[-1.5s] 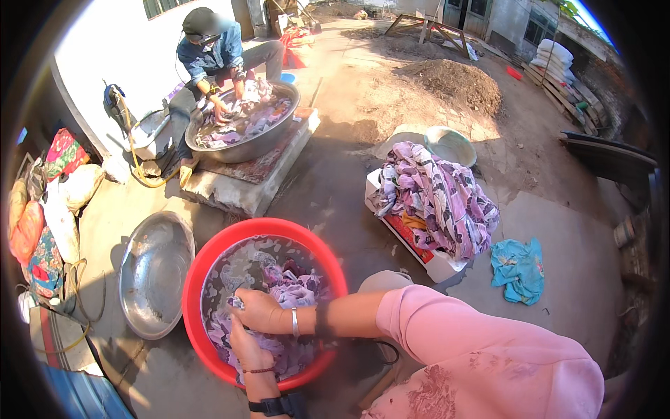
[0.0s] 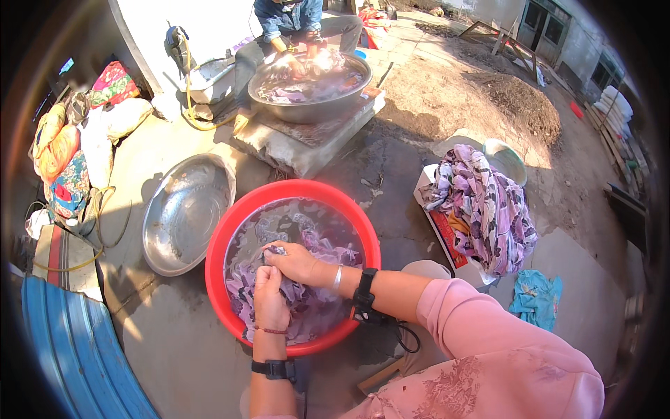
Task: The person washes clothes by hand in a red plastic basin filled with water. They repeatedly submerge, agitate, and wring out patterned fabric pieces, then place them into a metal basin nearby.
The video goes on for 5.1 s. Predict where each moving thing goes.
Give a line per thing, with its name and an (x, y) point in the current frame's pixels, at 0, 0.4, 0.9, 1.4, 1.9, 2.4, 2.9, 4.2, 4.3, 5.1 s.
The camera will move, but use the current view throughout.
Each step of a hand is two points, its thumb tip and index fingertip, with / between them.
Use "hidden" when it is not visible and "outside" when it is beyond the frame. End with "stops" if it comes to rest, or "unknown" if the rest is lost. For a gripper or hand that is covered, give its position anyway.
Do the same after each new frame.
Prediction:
purple floral patterned cloth: (293, 288) (293, 284) (290, 294) (299, 284) (292, 279) (295, 302) (296, 295) (289, 291) (291, 292) (290, 301)
left hand: (275, 265)/(280, 269) (265, 268)/(270, 273) (266, 268)/(267, 273) (288, 285)/(287, 282) (249, 260)/(263, 251) (254, 261)/(264, 247) (261, 268)/(270, 252) (244, 261)/(256, 258) (244, 260)/(256, 255) (273, 268)/(274, 263)
right hand: (267, 254)/(266, 251) (271, 243)/(274, 245) (272, 287)/(287, 286) (277, 249)/(274, 249) (282, 222)/(277, 223) (265, 276)/(270, 268) (272, 257)/(281, 253) (271, 248)/(275, 246) (270, 254)/(275, 251) (277, 270)/(271, 263)

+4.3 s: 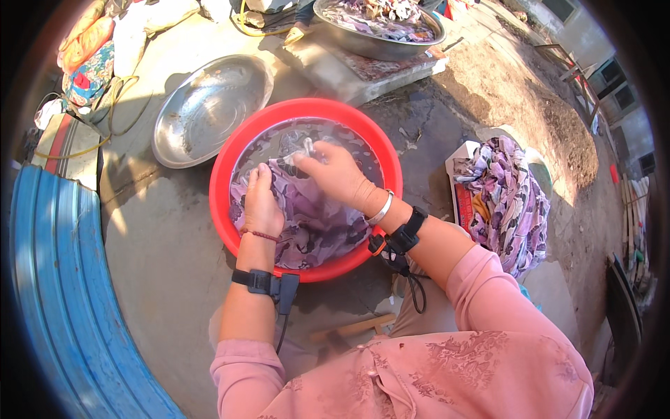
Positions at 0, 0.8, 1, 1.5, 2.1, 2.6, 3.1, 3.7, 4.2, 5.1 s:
purple floral patterned cloth: (304, 209) (300, 218) (310, 212) (312, 202) (307, 202) (303, 215) (312, 204) (307, 217) (314, 220) (295, 227)
left hand: (263, 161)/(277, 160) (294, 177)/(295, 172) (304, 203)/(302, 186) (285, 177)/(292, 173) (269, 166)/(282, 162) (255, 205)/(254, 211) (296, 206)/(289, 202) (313, 216)/(307, 212) (312, 216)/(308, 218) (257, 186)/(274, 179)
right hand: (297, 160)/(301, 160) (296, 180)/(293, 171) (305, 168)/(301, 162) (322, 139)/(315, 136) (313, 143)/(317, 143) (321, 160)/(334, 145) (339, 167)/(360, 161) (307, 204)/(316, 187) (322, 199)/(319, 190) (325, 223)/(322, 194)

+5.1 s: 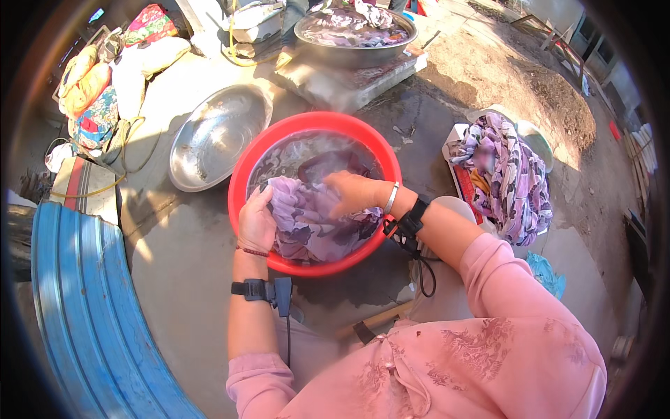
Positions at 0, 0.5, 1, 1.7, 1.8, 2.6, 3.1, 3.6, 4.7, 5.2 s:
purple floral patterned cloth: (309, 218) (319, 219) (329, 206) (328, 198) (327, 197) (326, 216) (327, 205) (320, 202) (332, 193) (333, 185)
left hand: (271, 184)/(285, 177) (317, 200)/(317, 191) (326, 233)/(323, 221) (307, 184)/(314, 184) (300, 182)/(305, 179) (300, 175)/(308, 164) (300, 173)/(306, 160) (285, 172)/(294, 159) (321, 219)/(319, 210) (290, 188)/(294, 185)
right hand: (335, 213)/(330, 189) (318, 194)/(318, 195) (340, 134)/(333, 139) (336, 130)/(327, 130) (337, 129)/(328, 130) (304, 175)/(297, 165) (311, 166)/(302, 153) (308, 153)/(301, 160) (315, 143)/(309, 137) (330, 120)/(324, 118)

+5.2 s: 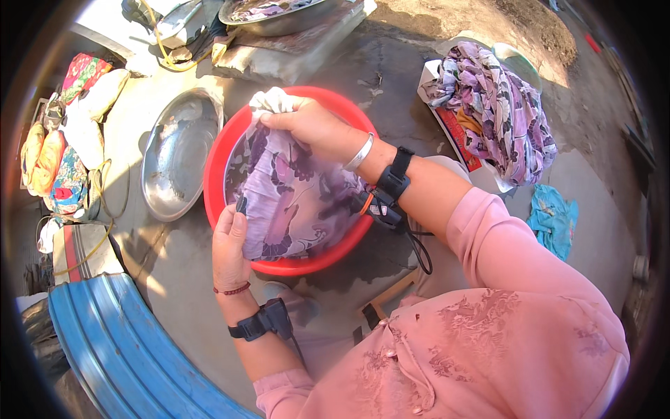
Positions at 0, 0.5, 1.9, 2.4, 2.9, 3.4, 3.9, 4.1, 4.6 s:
purple floral patterned cloth: (291, 191) (287, 198) (315, 179) (315, 177) (316, 181) (310, 186) (296, 183) (292, 193) (291, 198)
left hand: (246, 212)/(252, 203) (254, 216)/(255, 211) (229, 194)/(244, 183) (234, 195)/(251, 182) (233, 195)/(248, 179) (239, 197)/(254, 178) (247, 195)/(252, 173) stops
right hand: (262, 118)/(256, 117) (258, 135)/(251, 131) (241, 188)/(243, 176) (244, 176)/(245, 166) (245, 179)/(248, 170) (246, 177)/(253, 173) (257, 168)/(265, 166) (255, 175)/(265, 171) (254, 190)/(262, 185)

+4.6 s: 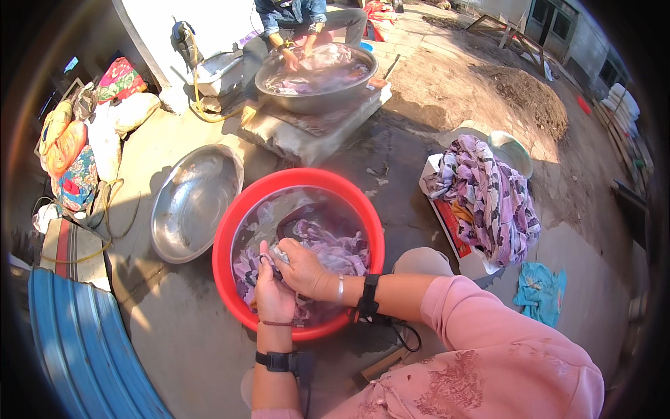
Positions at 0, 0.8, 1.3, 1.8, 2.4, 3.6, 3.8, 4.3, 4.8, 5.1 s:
purple floral patterned cloth: (306, 267) (303, 284) (310, 277) (305, 278) (309, 273) (301, 273) (300, 273) (301, 273) (307, 279) (301, 275)
left hand: (265, 257)/(270, 240) (276, 255)/(282, 241) (308, 278)/(302, 275) (277, 266)/(273, 265) (302, 285)/(296, 280) (282, 250)/(283, 237) (268, 248)/(270, 237) (270, 250)/(273, 239) (272, 248)/(278, 237) (266, 250)/(272, 239)
right hand: (275, 254)/(282, 251) (290, 276)/(286, 264) (300, 240)/(295, 244) (299, 229)/(293, 232) (296, 227)/(291, 228) (288, 228)/(279, 218) (276, 255)/(263, 243) (277, 251)/(266, 241) (280, 243)/(271, 233) (283, 231)/(275, 224)

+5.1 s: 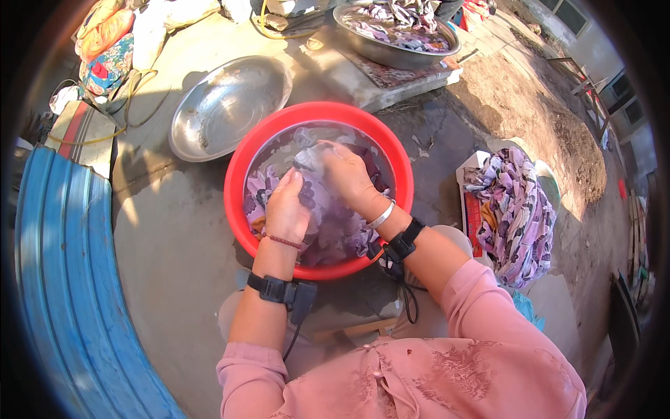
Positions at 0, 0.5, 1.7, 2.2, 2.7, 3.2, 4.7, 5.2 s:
purple floral patterned cloth: (322, 209) (318, 215) (320, 214) (328, 209) (327, 223) (330, 219) (321, 206) (322, 224)
left hand: (296, 170)/(305, 161) (295, 166)/(304, 154) (301, 176)/(299, 173) (314, 206)/(309, 200) (310, 167)/(322, 162) (312, 180)/(328, 179) (271, 171)/(282, 169) (321, 181)/(327, 186)
right hand: (321, 157)/(313, 148) (309, 164)/(306, 165) (327, 191)/(323, 181) (337, 175)/(327, 167) (314, 184)/(320, 173) (318, 172)/(325, 169) (342, 156)/(352, 153) (310, 192)/(308, 192)

